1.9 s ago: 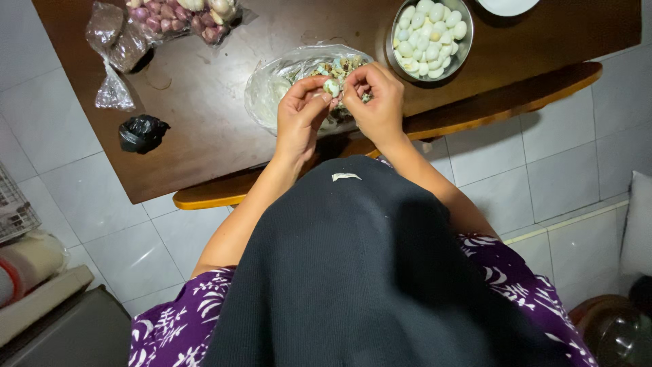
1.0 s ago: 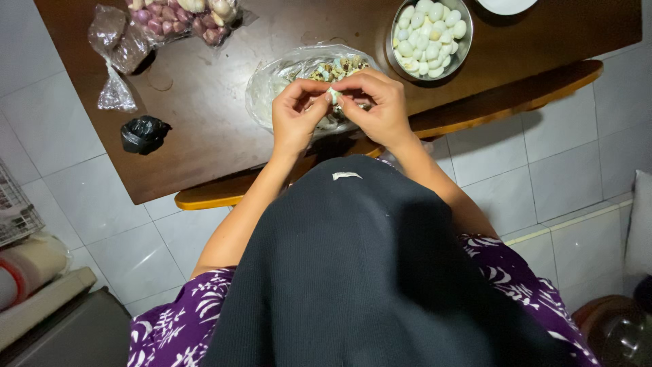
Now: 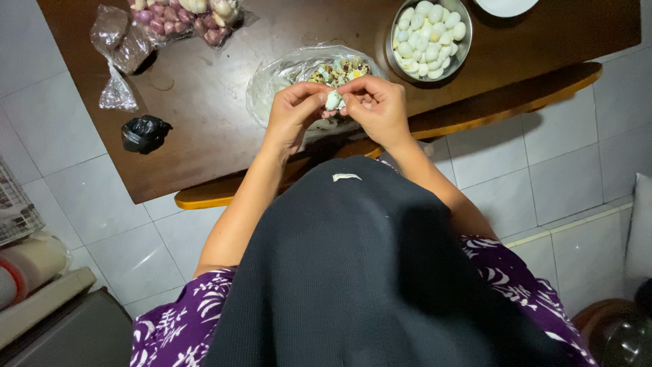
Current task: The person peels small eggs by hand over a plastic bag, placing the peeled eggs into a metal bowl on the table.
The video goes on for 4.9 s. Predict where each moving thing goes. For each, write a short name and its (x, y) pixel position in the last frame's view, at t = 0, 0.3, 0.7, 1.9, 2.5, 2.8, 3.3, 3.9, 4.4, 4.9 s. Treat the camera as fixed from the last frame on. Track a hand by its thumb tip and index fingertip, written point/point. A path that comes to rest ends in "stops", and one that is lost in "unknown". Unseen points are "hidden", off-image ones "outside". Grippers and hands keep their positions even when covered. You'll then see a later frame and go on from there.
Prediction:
small quail egg: (333, 100) (335, 95) (331, 96) (332, 97) (332, 98) (328, 99) (316, 92) (329, 96) (331, 98) (323, 95)
left hand: (324, 96)/(329, 90) (331, 104)/(325, 84) (334, 107)/(328, 86) (331, 104)/(330, 93) (329, 102)/(326, 89) (323, 99)/(323, 89) (316, 98)/(311, 82) (331, 105)/(328, 86) (331, 106)/(328, 94) (312, 93)/(321, 87)

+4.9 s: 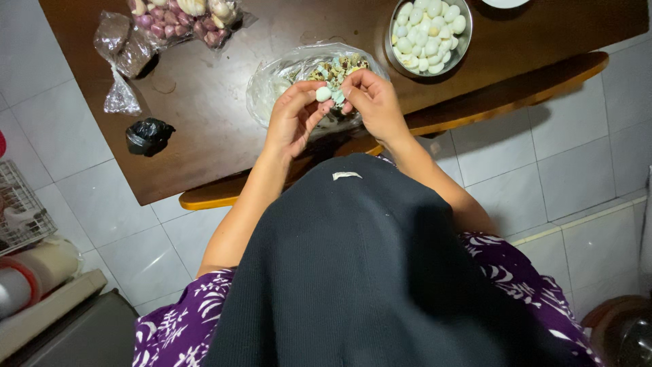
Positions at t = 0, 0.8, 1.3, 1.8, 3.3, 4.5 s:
small quail egg: (323, 94) (326, 94) (328, 96) (330, 95) (325, 97) (338, 96)
left hand: (313, 92)/(322, 86) (319, 94)/(321, 87) (318, 93)/(323, 90) (322, 97)/(324, 89) (322, 99)/(319, 89) (328, 95)/(327, 94)
right hand: (344, 88)/(344, 91) (337, 95)/(336, 87) (339, 96)/(338, 88) (343, 96)/(342, 89) (340, 93)/(338, 85) (338, 100)/(338, 78)

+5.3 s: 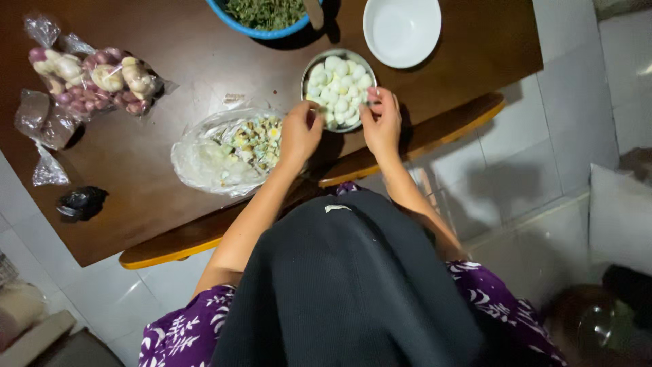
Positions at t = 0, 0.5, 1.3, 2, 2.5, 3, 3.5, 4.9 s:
metal bowl of peeled eggs: (338, 91) (326, 83) (243, 41) (228, 37) stops
clear plastic bag of eggshells: (232, 151) (232, 151) (232, 151) (232, 151) (234, 113) (237, 131) (235, 121) (255, 124)
left hand: (321, 115)/(317, 108) (289, 91)/(286, 89) (196, 50)/(196, 51) (204, 63)/(200, 54) (218, 130)/(214, 123) (202, 156)/(172, 158) (245, 138)/(223, 123) (253, 123)/(251, 119)
right hand: (361, 106)/(371, 89) (354, 92)/(358, 72) (271, 46)/(270, 20) (263, 57)/(251, 39) (265, 113)/(274, 104) (280, 122)/(275, 94) (248, 129)/(230, 101) (257, 151)/(243, 110)

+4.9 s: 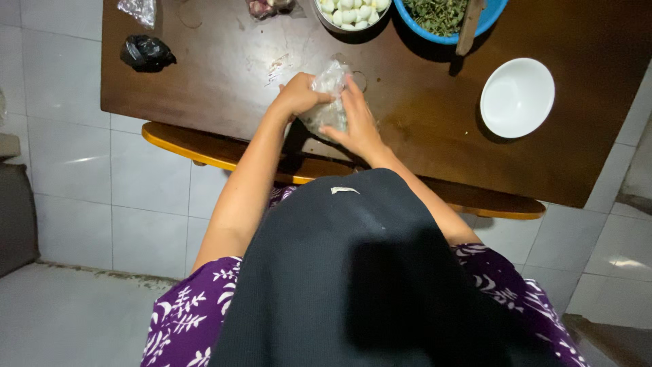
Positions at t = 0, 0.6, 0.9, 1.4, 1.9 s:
clear plastic bag of eggshells: (326, 99) (341, 63) (329, 71) (314, 74) (314, 67)
left hand: (330, 98)/(327, 92) (332, 97)/(340, 45) (325, 91)/(318, 47) (301, 93)/(299, 82) (310, 92)/(305, 68)
right hand: (320, 128)/(339, 85) (339, 55)/(343, 35) (328, 86)/(322, 67) (373, 84)/(367, 75) (353, 104)/(347, 92)

